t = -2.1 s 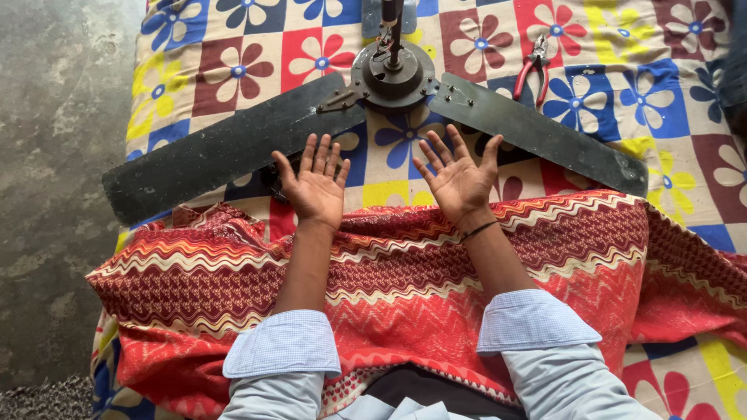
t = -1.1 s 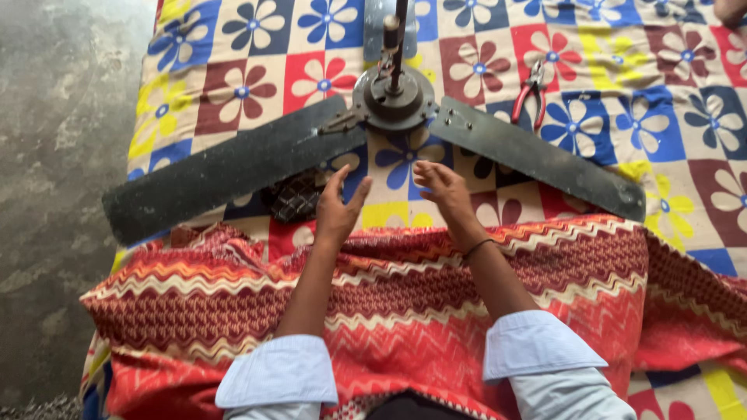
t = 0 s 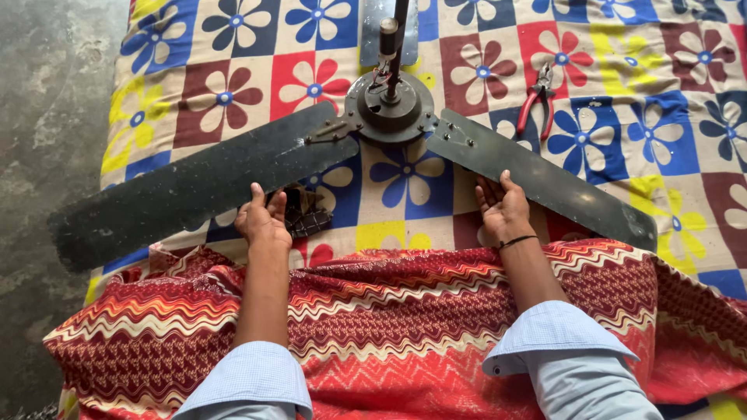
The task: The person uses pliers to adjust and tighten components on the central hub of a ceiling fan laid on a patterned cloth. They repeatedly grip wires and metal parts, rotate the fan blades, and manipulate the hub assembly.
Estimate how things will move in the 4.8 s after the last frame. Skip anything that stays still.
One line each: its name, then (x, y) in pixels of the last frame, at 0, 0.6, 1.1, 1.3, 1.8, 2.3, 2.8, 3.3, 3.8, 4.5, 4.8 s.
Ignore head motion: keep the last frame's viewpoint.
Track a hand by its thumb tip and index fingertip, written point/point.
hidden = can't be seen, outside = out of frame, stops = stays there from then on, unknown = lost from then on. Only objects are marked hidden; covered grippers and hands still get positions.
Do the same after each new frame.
red-handled pliers: (540, 98) (540, 98) (540, 98) (540, 98) (540, 98) (540, 98) (540, 98) (540, 98) (540, 98) (528, 101) (476, 107)
black checked rag: (306, 212) (306, 212) (306, 212) (306, 212) (306, 212) (306, 212) (306, 212) (306, 212) (306, 212) (278, 206) (360, 210)
left hand: (254, 185)/(257, 199) (340, 194)/(351, 220) (365, 199)/(371, 231) (365, 203)/(371, 233) (376, 205)/(387, 229) (384, 201)/(383, 216) (291, 175)/(302, 185) (277, 176)/(286, 184) (310, 177)/(323, 185) (330, 212)/(329, 208) (411, 250)/(416, 240)
right hand: (506, 171)/(498, 172) (447, 182)/(426, 200) (381, 239)/(372, 232) (366, 253)/(367, 240) (375, 255)/(373, 219) (384, 236)/(381, 227) (495, 138)/(511, 132) (489, 154)/(501, 148) (494, 121)/(534, 109) (534, 84)/(521, 100) (496, 119)/(478, 131)

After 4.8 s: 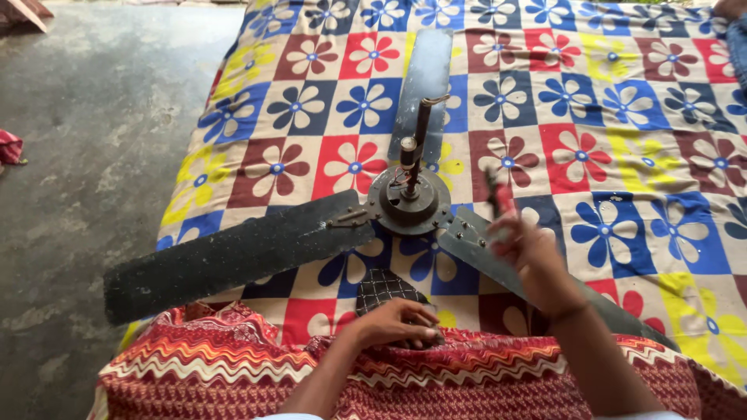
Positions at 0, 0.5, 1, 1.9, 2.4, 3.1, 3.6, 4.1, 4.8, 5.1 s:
red-handled pliers: (501, 205) (402, 277) (424, 287) (422, 276) (422, 276) (422, 276) (422, 276) (422, 276) (422, 276) (413, 282)
left hand: (432, 334)/(437, 323) (345, 257)/(347, 258) (320, 253)/(322, 259) (316, 249)/(321, 260) (318, 248)/(328, 258) (318, 248)/(331, 257) (319, 250)/(331, 256) (322, 251)/(333, 260) (321, 249)/(331, 258) (320, 248)/(325, 258)
right hand: (519, 216)/(501, 225) (421, 308)/(418, 312) (463, 312)/(455, 288) (454, 258)/(463, 279) (469, 251)/(456, 261) (469, 252)/(458, 258) (480, 249)/(468, 251) (482, 247)/(478, 243) (449, 261)/(455, 254) (419, 304)/(432, 277)

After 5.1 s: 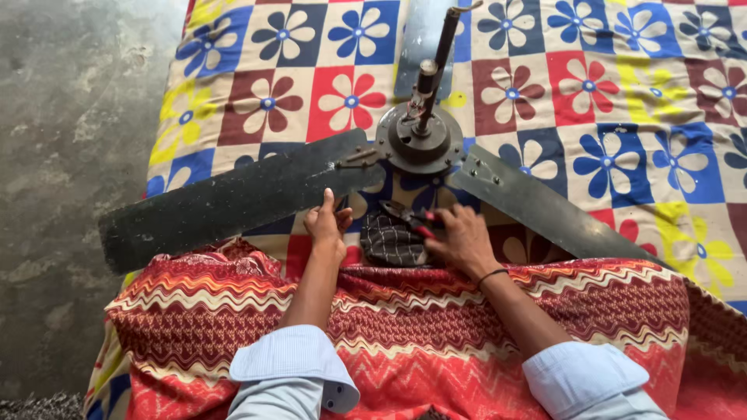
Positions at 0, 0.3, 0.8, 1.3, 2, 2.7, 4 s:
red-handled pliers: (420, 223) (414, 236) (443, 215) (425, 214) (428, 180) (428, 171) (414, 115)
left hand: (327, 191)/(332, 203) (345, 197)/(349, 207) (390, 207)/(395, 208) (391, 196)/(394, 201) (394, 177)/(408, 193) (428, 156)/(430, 170) (397, 118)/(405, 99)
right hand: (426, 244)/(438, 218) (417, 255)/(438, 238) (447, 233)/(437, 231) (426, 236)/(418, 235) (437, 195)/(430, 195) (414, 184)/(426, 205) (411, 111)/(403, 99)

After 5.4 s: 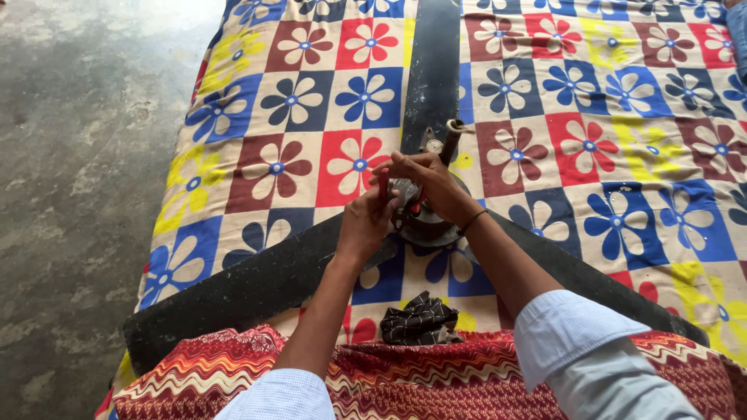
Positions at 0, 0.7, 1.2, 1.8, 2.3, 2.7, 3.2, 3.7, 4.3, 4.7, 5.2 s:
red-handled pliers: (397, 195) (411, 172) (395, 191) (448, 251) (458, 302) (452, 305) (418, 304) (417, 253) (426, 291) stops
red zigzag-patterned blanket: (420, 390) (420, 390) (420, 390) (420, 390) (420, 390) (420, 390) (420, 390) (420, 390) (420, 390) (420, 390) (407, 411)
left hand: (394, 202)/(392, 197) (409, 200)/(397, 200) (424, 207)/(398, 188) (409, 235)/(408, 217) (392, 225)/(388, 224) (401, 342)/(388, 316) (384, 403)/(361, 393) (386, 303)/(377, 287) (356, 336)/(336, 311) (359, 335)/(342, 330) (355, 334)/(335, 333)
right hand: (396, 153)/(377, 169) (380, 186)/(411, 132) (397, 163)/(393, 158) (444, 222)/(443, 242) (394, 343)/(415, 335) (426, 341)/(415, 327) (429, 330)/(426, 323) (414, 270)/(412, 264) (406, 325)/(401, 299) (404, 329)/(402, 316) (400, 337)/(399, 323)

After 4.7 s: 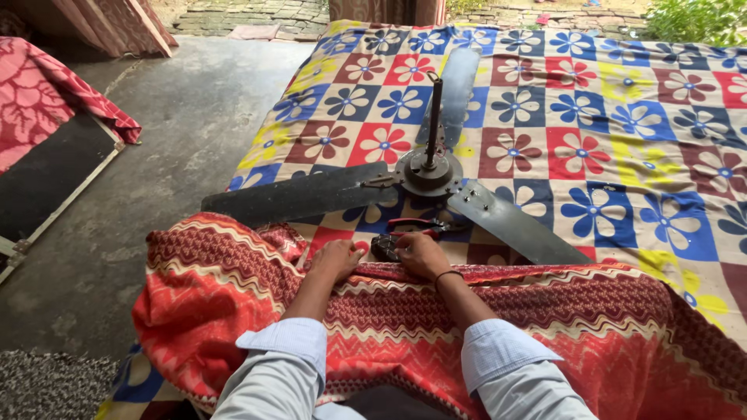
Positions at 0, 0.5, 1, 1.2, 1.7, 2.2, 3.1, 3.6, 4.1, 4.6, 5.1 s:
red-handled pliers: (420, 226) (420, 226) (420, 226) (420, 226) (420, 226) (420, 226) (420, 226) (407, 232) (408, 230) (406, 159) (395, 143)
red zigzag-patterned blanket: (391, 321) (390, 324) (384, 325) (380, 331) (374, 339) (387, 320) (392, 287) (388, 280) (381, 255) stops
left hand: (364, 251)/(353, 252) (361, 251)/(348, 254) (354, 254)/(343, 269) (350, 259)/(338, 274) (368, 266)/(354, 269) (382, 247)/(382, 241) (366, 232)/(364, 234) (366, 238)/(362, 228) (372, 234)/(369, 225) (398, 178)/(388, 176) (383, 144)/(375, 132)
right hand: (397, 252)/(398, 247) (393, 257)/(396, 253) (374, 270)/(393, 285) (367, 278)/(388, 290) (362, 290)/(390, 302) (388, 261)/(392, 275) (419, 269)/(409, 236) (409, 255)/(411, 239) (409, 247)/(413, 229) (411, 141)/(414, 158) (407, 122)/(410, 135)

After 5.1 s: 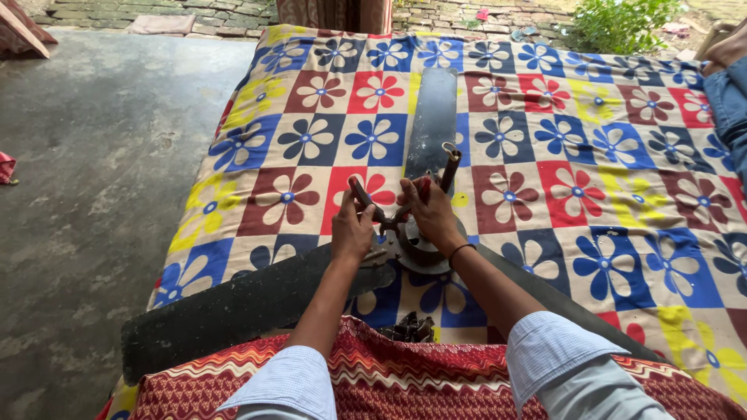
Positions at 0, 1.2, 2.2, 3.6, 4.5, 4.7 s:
red-handled pliers: (391, 208) (406, 190) (392, 204) (385, 316) (400, 205) (393, 205)
left hand: (372, 205)/(360, 189) (396, 222)/(389, 204) (387, 301)/(369, 243) (373, 236)/(372, 236) (380, 202)/(380, 178) (380, 197)/(383, 175)
right hand: (403, 182)/(405, 191) (388, 185)/(412, 168) (404, 206)/(376, 180) (374, 329)/(389, 306) (408, 193)/(395, 174) (396, 205)/(383, 178)

